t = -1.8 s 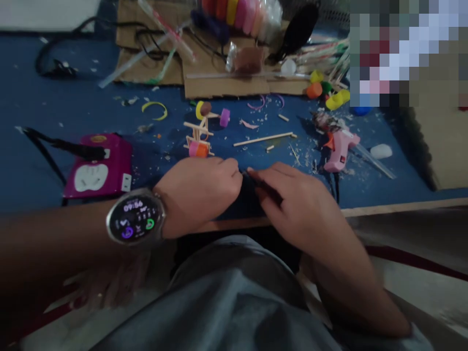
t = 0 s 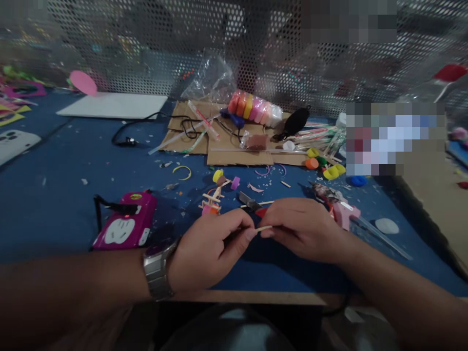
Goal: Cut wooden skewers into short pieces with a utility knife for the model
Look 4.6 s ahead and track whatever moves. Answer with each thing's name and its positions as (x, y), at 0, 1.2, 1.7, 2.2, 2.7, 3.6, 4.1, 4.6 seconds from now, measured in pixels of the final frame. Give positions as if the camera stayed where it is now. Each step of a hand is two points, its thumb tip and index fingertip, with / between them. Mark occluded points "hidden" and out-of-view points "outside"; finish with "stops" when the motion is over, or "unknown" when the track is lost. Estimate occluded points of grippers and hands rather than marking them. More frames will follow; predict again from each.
short wooden skewer piece: (263, 228) (260, 213) (255, 205) (236, 202) (233, 203) (231, 200) hidden hidden
skewer model with colorful cap wheels: (216, 193) (216, 193) (230, 201) (231, 205) (230, 205) (229, 201) (220, 191) (216, 185)
left hand: (254, 227)/(252, 239) (212, 204)/(214, 187) (232, 203)/(229, 201) (231, 209)/(230, 205) (231, 211)/(230, 207) (230, 205)/(224, 206) (214, 190)/(212, 187) (204, 179)/(204, 177)
right hand: (262, 233)/(263, 235) (267, 219)/(262, 222) (263, 211)/(255, 206) (245, 205)/(239, 203) (241, 207)/(234, 208) (243, 203)/(235, 202) (248, 202)/(242, 201) (249, 203)/(243, 203)

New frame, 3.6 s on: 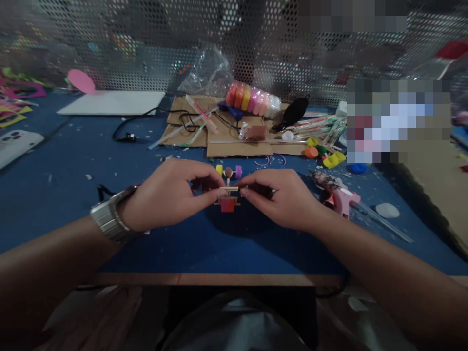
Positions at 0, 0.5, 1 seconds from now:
skewer model with colorful cap wheels: (228, 190) (219, 181) (214, 175)
left hand: (229, 192)/(223, 194) (213, 179)/(211, 177) (203, 168)/(203, 168)

